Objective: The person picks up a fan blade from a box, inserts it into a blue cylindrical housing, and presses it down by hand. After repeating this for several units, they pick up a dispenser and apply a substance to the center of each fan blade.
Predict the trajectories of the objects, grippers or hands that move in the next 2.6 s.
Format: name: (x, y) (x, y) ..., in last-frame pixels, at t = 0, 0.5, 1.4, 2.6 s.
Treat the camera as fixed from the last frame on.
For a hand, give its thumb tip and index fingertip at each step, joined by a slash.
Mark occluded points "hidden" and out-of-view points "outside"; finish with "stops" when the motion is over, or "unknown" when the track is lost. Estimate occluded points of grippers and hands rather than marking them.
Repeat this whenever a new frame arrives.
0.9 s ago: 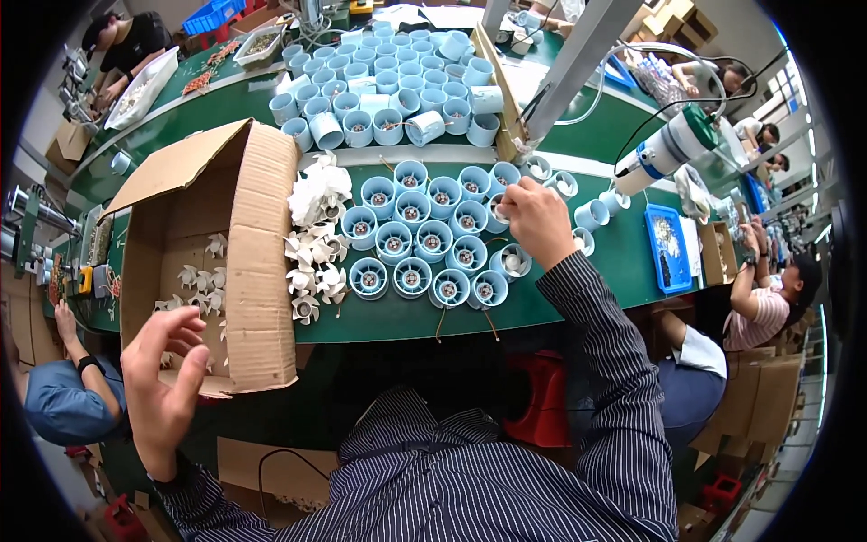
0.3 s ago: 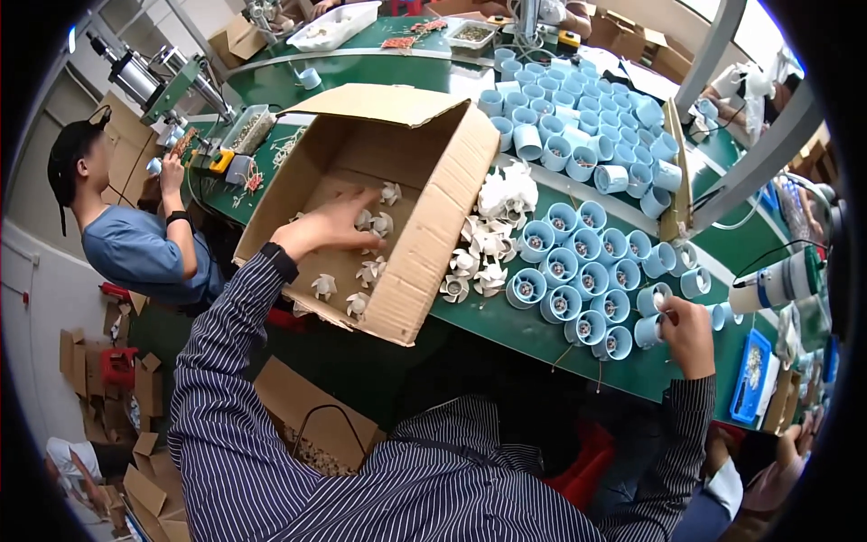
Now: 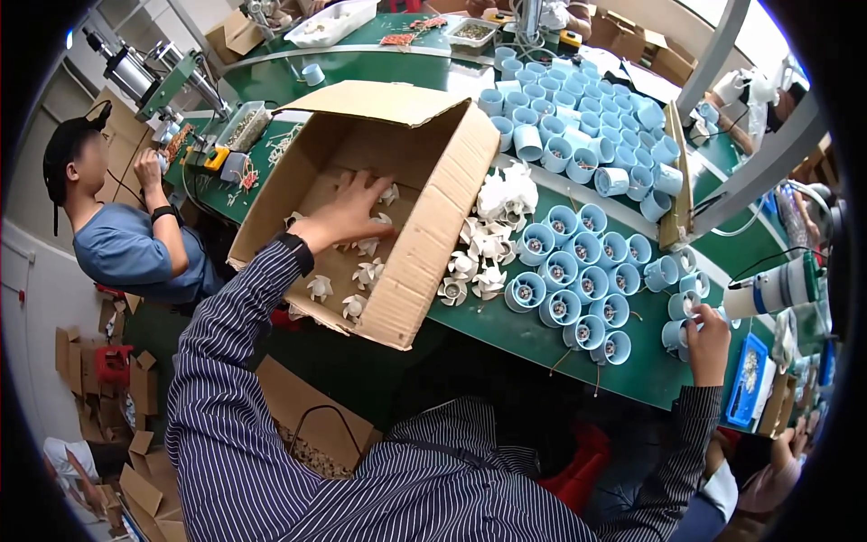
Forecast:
bunch of white fan blades: (371, 233) (379, 244) (451, 341) (545, 385)
white fan blade: hidden hidden (491, 298) (669, 271)
left hand: (392, 232)/(389, 182) (380, 259)/(384, 228) (495, 310)/(507, 294) (559, 368)/(577, 366)
right hand: (693, 323)/(696, 314) (638, 352)/(639, 343) (561, 359)/(564, 343) (681, 269)/(684, 271)

